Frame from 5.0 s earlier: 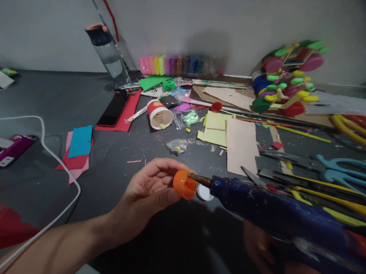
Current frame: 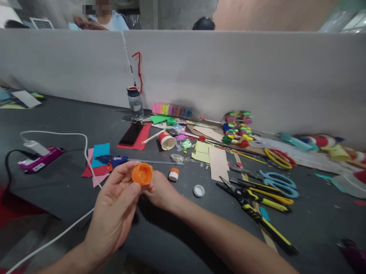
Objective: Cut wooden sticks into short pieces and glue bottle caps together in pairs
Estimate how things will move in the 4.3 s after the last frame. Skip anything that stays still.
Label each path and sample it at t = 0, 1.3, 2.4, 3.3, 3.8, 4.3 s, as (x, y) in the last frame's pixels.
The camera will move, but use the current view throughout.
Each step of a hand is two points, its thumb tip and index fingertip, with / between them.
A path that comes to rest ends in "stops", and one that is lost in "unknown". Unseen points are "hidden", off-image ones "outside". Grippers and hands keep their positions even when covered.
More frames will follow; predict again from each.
orange bottle cap: (142, 175) (198, 179) (206, 190) stops
white bottle cap: (198, 191) (215, 173) (218, 182) (215, 179) stops
left hand: (141, 176)/(138, 163) (199, 183)/(195, 172) (208, 199)/(208, 182) (206, 195)/(206, 181) stops
right hand: (136, 182)/(138, 178) (203, 195)/(200, 182) (207, 202)/(213, 187) unknown

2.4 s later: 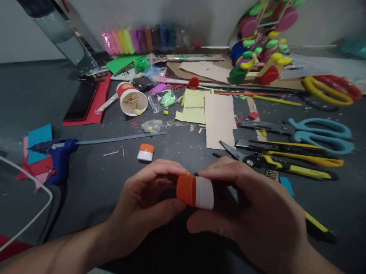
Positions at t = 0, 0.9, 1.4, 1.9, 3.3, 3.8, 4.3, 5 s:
orange bottle cap: (186, 190) (183, 186) (182, 187) (183, 187) (179, 185) (178, 186) stops
white bottle cap: (205, 193) (196, 191) (190, 189) (190, 189) (176, 189) stops
left hand: (189, 205)/(190, 174) (186, 199)/(186, 171) (187, 200)/(187, 172) (188, 200)/(187, 172) (180, 190)/(184, 172) (182, 190)/(185, 171) (183, 192)/(185, 174) (178, 200)/(178, 165)

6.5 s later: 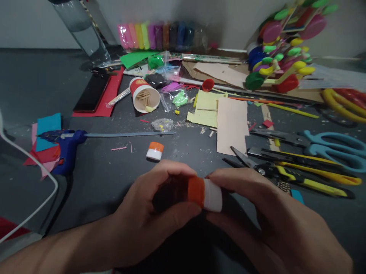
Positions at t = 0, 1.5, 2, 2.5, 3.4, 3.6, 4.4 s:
orange bottle cap: (196, 192) (190, 190) (189, 188) (192, 189) (191, 192) (192, 189) (189, 192)
white bottle cap: (213, 196) (203, 199) (203, 199) stops
left hand: (195, 206)/(196, 175) (202, 193)/(206, 181) (201, 197)/(205, 185) (197, 193)/(205, 176) (206, 208)/(207, 184) (197, 193)/(204, 174) (204, 210)/(205, 181)
right hand: (213, 205)/(209, 187) (210, 205)/(198, 190) (212, 204)/(199, 192) (213, 205)/(199, 191) (209, 198)/(204, 190) (211, 199)/(203, 191) (204, 207)/(201, 185)

